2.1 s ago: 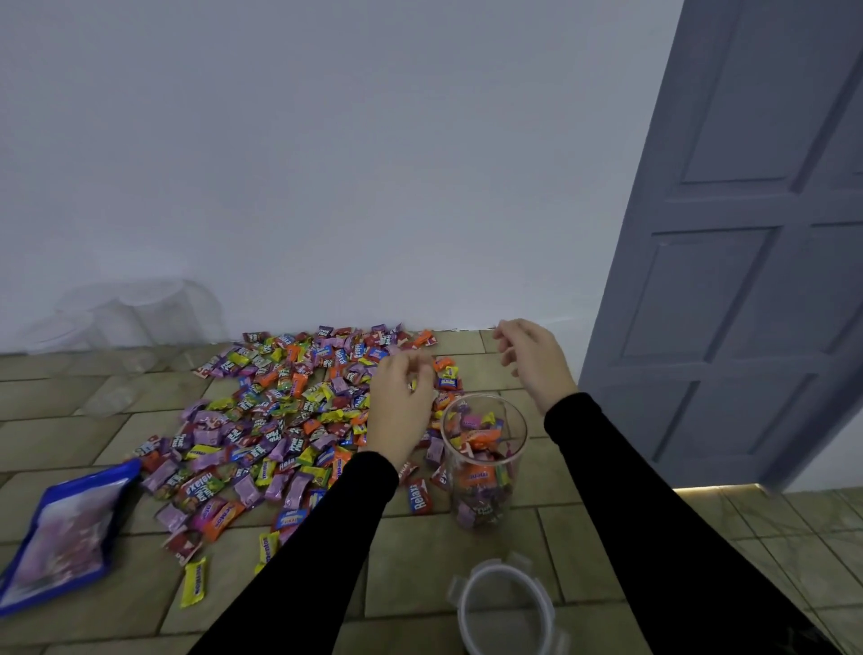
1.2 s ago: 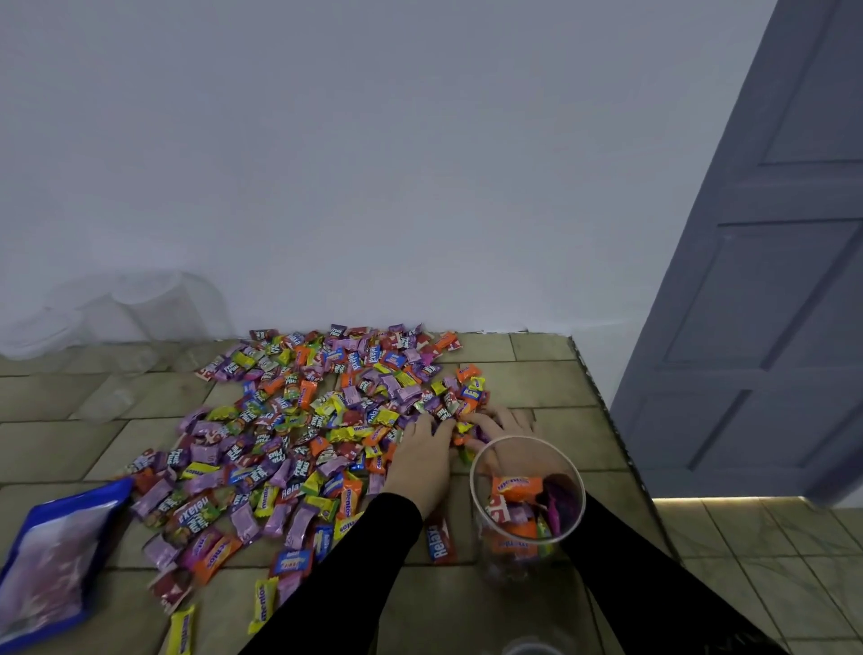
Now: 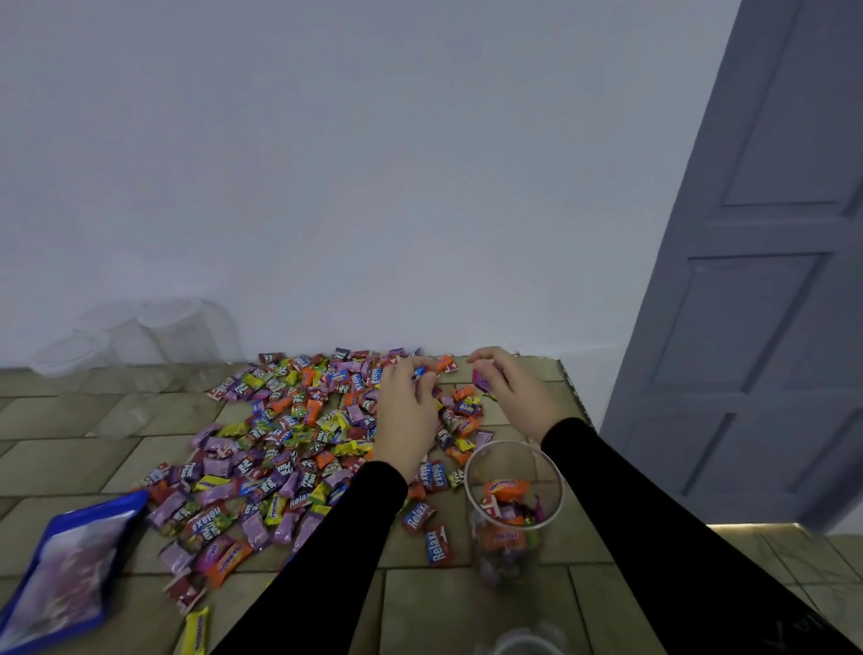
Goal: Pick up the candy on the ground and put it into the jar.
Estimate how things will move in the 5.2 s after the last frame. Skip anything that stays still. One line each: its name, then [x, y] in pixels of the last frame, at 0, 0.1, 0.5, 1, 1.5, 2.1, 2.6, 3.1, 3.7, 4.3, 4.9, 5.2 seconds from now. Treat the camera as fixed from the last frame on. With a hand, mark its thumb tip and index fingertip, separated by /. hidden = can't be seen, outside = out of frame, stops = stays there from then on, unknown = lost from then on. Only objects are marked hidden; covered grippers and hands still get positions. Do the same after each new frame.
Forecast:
handful of candies with a blue wrapper: [417, 374] [422, 366] [458, 370] [477, 405] [478, 403] hidden hidden hidden hidden hidden hidden hidden
handful of candies with a magenta wrapper: [483, 378] [485, 371] [505, 380] [518, 413] [524, 418] hidden hidden hidden hidden hidden hidden hidden
left hand: [426, 367]/[434, 364] [428, 356]/[438, 351] [474, 359]/[485, 350] [498, 395]/[502, 383] [498, 388]/[502, 390] [501, 391]/[511, 416] [526, 469]/[537, 465] [527, 468]/[517, 464] [466, 396]/[468, 388] [462, 444]/[433, 398] [436, 422]/[426, 406] [429, 415]/[418, 403]
right hand: [478, 361]/[466, 362] [480, 350]/[468, 355] [507, 348]/[492, 377] [522, 374]/[503, 405] [504, 390]/[497, 408] [513, 393]/[503, 402] [541, 426]/[497, 434] [534, 434]/[508, 436] [516, 408]/[499, 410] [450, 438]/[450, 405] [437, 426]/[441, 408] [442, 416]/[448, 413]

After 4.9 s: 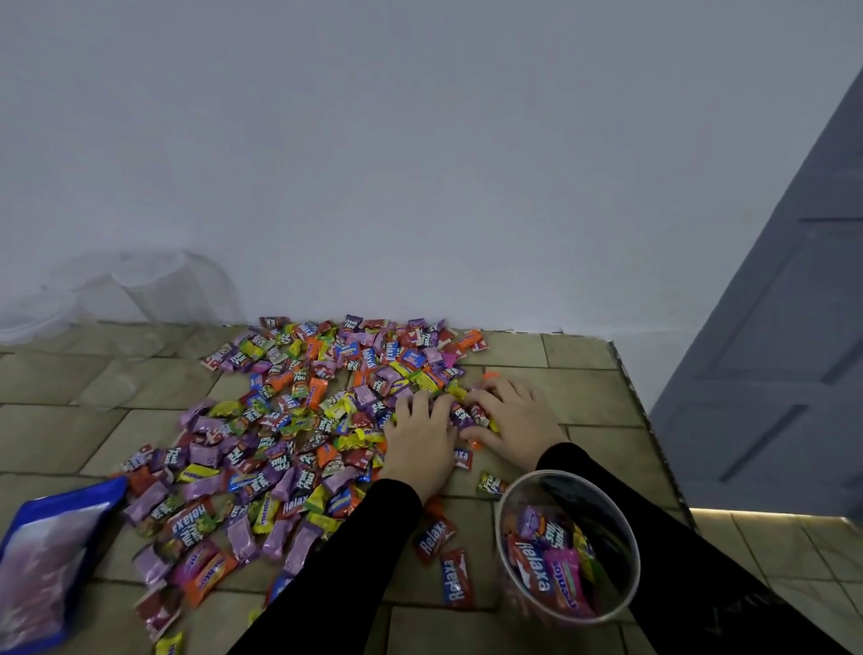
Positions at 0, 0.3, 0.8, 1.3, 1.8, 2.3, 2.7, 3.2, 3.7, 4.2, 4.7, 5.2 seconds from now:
handful of candies with a purple wrapper: [419, 412] [420, 405] [419, 382] [434, 330] [467, 339] [502, 419] [516, 422] [511, 414] [522, 463] hidden hidden hidden
handful of candies with an orange wrapper: [481, 405] [484, 400] [496, 386] [509, 337] [565, 370] [576, 439] [594, 461] [591, 445] [572, 530] hidden hidden hidden
left hand: [459, 419]/[448, 396] [452, 408]/[439, 390] [444, 378]/[433, 384] [439, 327]/[442, 356] [488, 335]/[513, 359] [530, 422]/[555, 439] [540, 432]/[555, 449] [531, 426]/[551, 428] [552, 466]/[572, 458] [546, 435]/[570, 438] [300, 524]/[302, 537] [182, 617]/[197, 571]
right hand: [461, 427]/[466, 398] [467, 409]/[474, 403] [476, 383]/[480, 387] [491, 318]/[490, 327] [550, 333]/[541, 346] [583, 402]/[564, 407] [588, 409]/[585, 437] [558, 442]/[554, 428] [571, 466]/[567, 470] [561, 417]/[557, 445] [272, 556]/[279, 567] [253, 635]/[273, 586]

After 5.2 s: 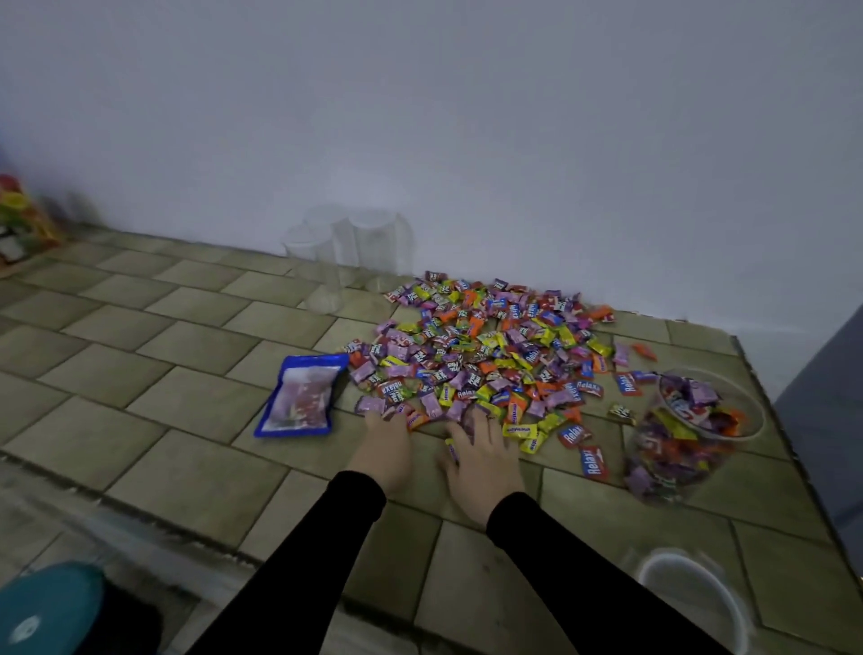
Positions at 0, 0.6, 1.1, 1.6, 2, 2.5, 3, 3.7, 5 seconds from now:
handful of mixed wrapped candies: hidden [432, 404] [445, 382] [532, 331] [665, 341] [690, 367] [668, 364] [676, 372] hidden
handful of candies with a yellow wrapper: hidden [476, 416] [497, 374] [584, 287] [724, 316] [735, 355] [698, 373] [715, 395] [702, 403]
left hand: [398, 436]/[401, 417] [427, 411]/[438, 396] [444, 391]/[447, 389] [549, 328]/[543, 310] [694, 350]/[705, 321] [725, 402]/[736, 379] [712, 400]/[708, 357] [704, 384]/[709, 356] [702, 384]/[698, 381]
right hand: [444, 459]/[452, 437] [473, 425]/[466, 401] [501, 393]/[486, 361] [582, 293]/[572, 266] [719, 319]/[700, 295] [717, 352]/[705, 348] [715, 360]/[694, 346] [729, 389]/[716, 375] [742, 381]/[730, 372]

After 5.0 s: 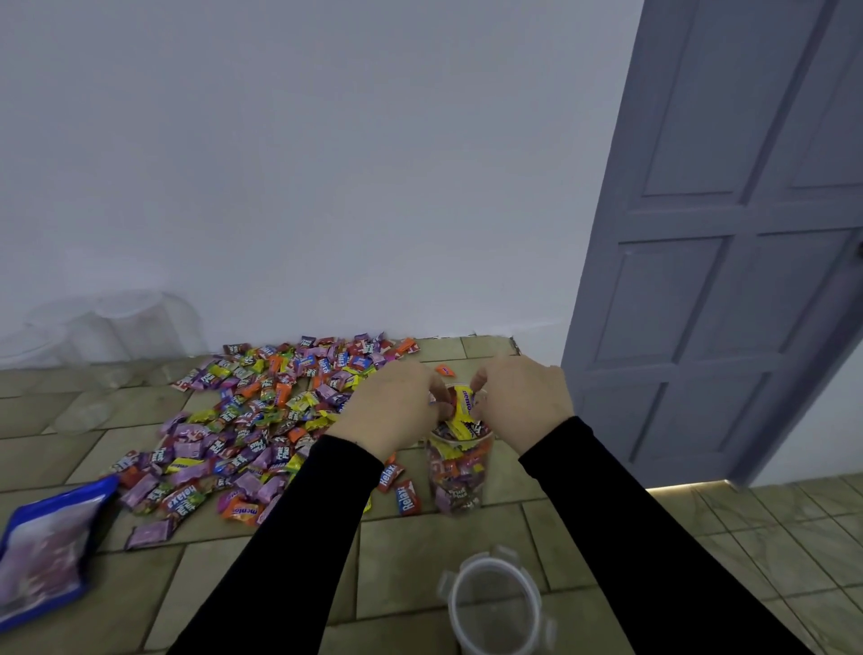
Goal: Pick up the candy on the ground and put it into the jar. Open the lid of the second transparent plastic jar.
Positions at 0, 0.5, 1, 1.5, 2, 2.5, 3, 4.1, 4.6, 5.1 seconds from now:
clear plastic jar: [57, 390] [57, 390] [57, 390] [57, 390] [57, 390] [57, 390] [57, 389] [235, 412] [346, 482] [353, 490]
round clear clip lid: [27, 346] [27, 346] [27, 346] [27, 346] [27, 346] [27, 346] [33, 346] [220, 346] [330, 425] [343, 430]
left hand: [452, 400]/[452, 398] [444, 398]/[453, 393] [388, 353]/[400, 346] [197, 377]/[200, 373] [25, 395]/[1, 374] [44, 400]/outside [69, 389]/[29, 372] [250, 413]/[225, 374] [372, 500]/[339, 433] [373, 511]/[339, 432]
right hand: [481, 388]/[475, 381] [483, 391]/[474, 382] [397, 353]/[403, 346] [222, 384]/[245, 372] [95, 408]/[121, 386] [35, 367]/[61, 343] [16, 364]/[36, 331] [211, 370]/[219, 339] [315, 421]/[328, 408] [345, 435]/[347, 394]

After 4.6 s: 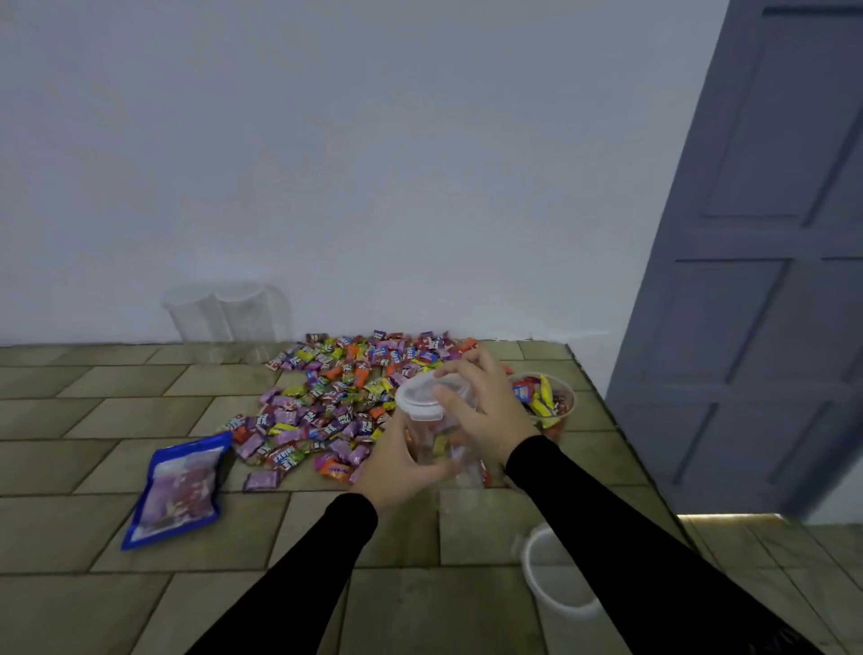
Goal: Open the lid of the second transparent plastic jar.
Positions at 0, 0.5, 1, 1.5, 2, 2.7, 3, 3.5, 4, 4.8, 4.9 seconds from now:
clear plastic jar: [442, 446] [444, 456] [435, 457] [435, 460] [430, 451] [433, 460] [430, 461] [458, 451] [461, 442] [452, 449] [451, 452]
round clear clip lid: [434, 394] [439, 402] [435, 409] [434, 415] [431, 403] [431, 407] [427, 407] [459, 404] [459, 389] [431, 533] [446, 539]
left hand: [466, 462]/[435, 406] [465, 472]/[433, 405] [422, 354]/[411, 392] [428, 374]/[420, 399] [412, 356]/[390, 392] [420, 392]/[399, 448] [412, 394]/[378, 402] [475, 436]/[447, 379] [466, 408]/[443, 370] [424, 490]/[420, 496] [438, 501]/[430, 507]
right hand: [433, 386]/[433, 380] [443, 405]/[441, 373] [437, 374]/[439, 390] [450, 385]/[439, 396] [441, 380]/[478, 377] [437, 398]/[463, 438] [475, 436]/[465, 446] [433, 454]/[458, 409] [427, 454]/[464, 394] [427, 467]/[466, 396] [426, 467]/[466, 396]

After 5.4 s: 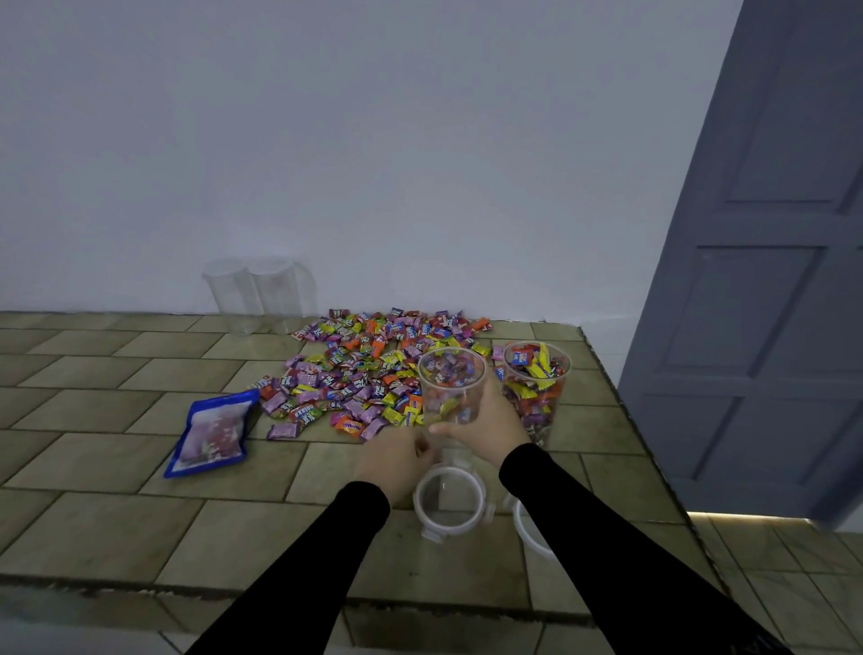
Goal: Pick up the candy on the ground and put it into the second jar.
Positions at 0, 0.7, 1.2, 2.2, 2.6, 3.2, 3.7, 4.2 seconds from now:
small bunch of wrapped candies: hidden hidden hidden hidden hidden [459, 357] [455, 350] [443, 314]
small bunch of candies with a green wrapper: hidden hidden hidden hidden hidden [491, 359] [497, 352] [511, 302]
left hand: [439, 445]/[428, 459] [422, 340]/[408, 356] [451, 361]/[441, 353] [481, 397]/[482, 354] [488, 381]/[479, 346] [471, 359]/[469, 352] [458, 352]/[464, 351] [455, 312]/[455, 312]
right hand: [421, 433]/[474, 368] [481, 318]/[488, 319] [514, 317]/[517, 319] [492, 380]/[491, 349] [482, 367]/[487, 338] [489, 363]/[485, 352] [500, 350]/[487, 345] [509, 301]/[499, 283]

